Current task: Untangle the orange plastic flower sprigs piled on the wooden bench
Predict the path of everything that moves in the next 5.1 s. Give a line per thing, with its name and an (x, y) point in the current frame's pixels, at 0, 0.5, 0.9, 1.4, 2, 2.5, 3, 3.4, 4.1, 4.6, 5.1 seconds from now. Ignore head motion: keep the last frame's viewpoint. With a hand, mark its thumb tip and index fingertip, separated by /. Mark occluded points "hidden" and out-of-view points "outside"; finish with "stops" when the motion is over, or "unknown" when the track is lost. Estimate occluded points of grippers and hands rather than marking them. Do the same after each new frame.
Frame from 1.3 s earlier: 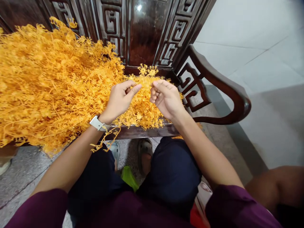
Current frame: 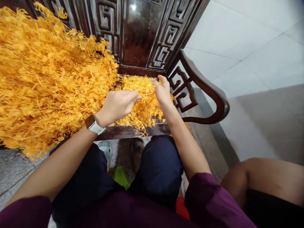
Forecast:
orange plastic flower sprig: (142, 106) (136, 99) (135, 126) (135, 107) (137, 107) (135, 121) (128, 106) (128, 85) (136, 96) (126, 79) (139, 88)
left hand: (139, 98)/(133, 104) (132, 95)/(127, 100) (137, 98)/(130, 106) (136, 98)/(135, 104) (137, 104)/(133, 112) (135, 94)/(134, 102) (126, 91)/(128, 99) (128, 82)/(130, 87) (129, 78)/(124, 84) (128, 69)/(131, 74) (140, 79)/(143, 87)
right hand: (153, 76)/(155, 76) (141, 83)/(142, 89) (146, 74)/(148, 82) (154, 79)/(156, 78) (150, 72)/(149, 86) (149, 82)/(145, 86) (198, 66)/(184, 82) (154, 84)/(156, 78) (137, 104)/(142, 108) (157, 85)/(159, 82) (137, 98)/(141, 101)

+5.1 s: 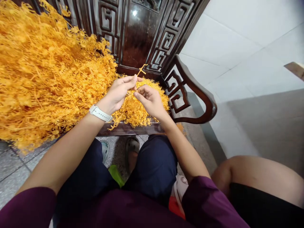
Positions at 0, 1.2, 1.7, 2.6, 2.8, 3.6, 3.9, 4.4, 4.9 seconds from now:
orange plastic flower sprig: (135, 85) (132, 84) (134, 95) (115, 70) (126, 83) (136, 82) (131, 89) (119, 90) (125, 82)
left hand: (136, 76)/(138, 84) (134, 76)/(137, 82) (130, 76)/(126, 81) (116, 63)/(116, 72) (128, 63)/(131, 73) (140, 81)/(137, 79) (136, 81)/(131, 80) (126, 84)/(122, 83) (136, 85)/(133, 86)
right hand: (132, 93)/(137, 97) (128, 94)/(132, 97) (132, 102)/(135, 106) (141, 89)/(138, 89) (128, 106)/(128, 98) (142, 94)/(144, 89) (141, 100)/(140, 101) (152, 176)/(147, 179) (138, 108)/(143, 95)

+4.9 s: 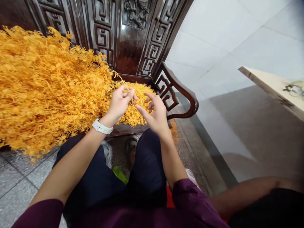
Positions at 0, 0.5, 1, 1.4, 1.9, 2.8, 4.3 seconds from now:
orange plastic flower sprig: (126, 89) (140, 94) (137, 91) (114, 86) (127, 80) (111, 90) (122, 80)
left hand: (135, 91)/(133, 92) (145, 97)/(137, 101) (135, 93)/(128, 101) (114, 81)/(110, 89) (131, 88)/(128, 91) (103, 74)/(102, 77) (122, 76)/(120, 79)
right hand: (139, 108)/(142, 98) (140, 95)/(143, 100) (191, 83)/(186, 89) (161, 64)/(156, 68) (149, 86)/(147, 91) (113, 94)/(117, 103) (121, 84)/(124, 90)

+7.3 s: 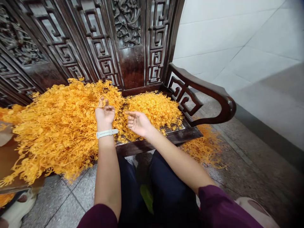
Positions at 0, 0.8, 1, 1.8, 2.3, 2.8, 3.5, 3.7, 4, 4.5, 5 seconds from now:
orange plastic flower sprig: (108, 103) (127, 99) (124, 102) (100, 102) (104, 104) (149, 106) (262, 164) hidden hidden hidden hidden
left hand: (102, 101)/(103, 100) (131, 100)/(130, 101) (122, 95)/(121, 98) (100, 102)/(97, 99) (103, 101)/(100, 98) (143, 110)/(145, 110) (160, 118)/(160, 115) (161, 114)/(163, 113) (163, 114)/(166, 116) (129, 109)/(130, 108) (113, 116)/(118, 111)
right hand: (129, 111)/(127, 111) (129, 106)/(132, 109) (128, 109)/(132, 111) (169, 170)/(161, 171) (131, 117)/(130, 118) (171, 97)/(162, 98) (225, 159)/(217, 160) (192, 159)/(187, 166) (178, 154)/(173, 160) (175, 157)/(172, 155) (146, 148)/(146, 150)

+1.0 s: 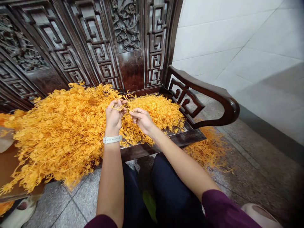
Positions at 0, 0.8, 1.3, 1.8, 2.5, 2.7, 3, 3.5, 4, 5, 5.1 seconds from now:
orange plastic flower sprig: (124, 105) (100, 105) (104, 108) (149, 109) (271, 168) hidden hidden hidden hidden hidden hidden
left hand: (122, 99)/(121, 102) (100, 106)/(97, 103) (102, 104)/(100, 101) (144, 114)/(146, 113) (161, 121)/(160, 118) (162, 116)/(164, 116) (164, 116)/(168, 119) (130, 112)/(130, 111) (114, 119)/(118, 114) (114, 115)/(109, 116) (110, 111)/(108, 115)
right hand: (128, 113)/(132, 114) (172, 180)/(164, 180) (131, 121)/(130, 122) (172, 100)/(162, 100) (231, 163)/(222, 164) (196, 163)/(191, 170) (180, 158)/(176, 163) (178, 161)/(175, 159) (148, 152)/(148, 155) (118, 107)/(121, 110) (117, 106)/(120, 110)

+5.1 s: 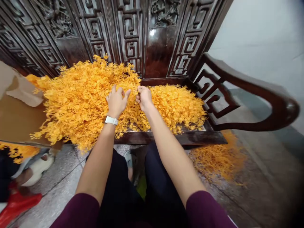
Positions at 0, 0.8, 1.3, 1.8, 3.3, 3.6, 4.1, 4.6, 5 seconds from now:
orange plastic flower sprig: hidden (127, 87) (129, 79) (133, 96) (147, 93) (153, 99) (156, 100) (161, 98) (142, 88)
left hand: (129, 88)/(125, 94) (127, 91)/(122, 92) (128, 76)/(127, 84) (135, 76)/(137, 85) (149, 86)/(141, 92) (149, 100)/(143, 103) (155, 106)/(153, 107) (156, 107)/(156, 104) (150, 96)/(146, 97)
right hand: (137, 85)/(138, 90) (134, 85)/(139, 93) (138, 75)/(136, 79) (150, 76)/(143, 82) (161, 86)/(162, 91) (165, 91)/(169, 94) (164, 90)/(169, 93) (168, 83)/(171, 89) (192, 74)/(186, 82)

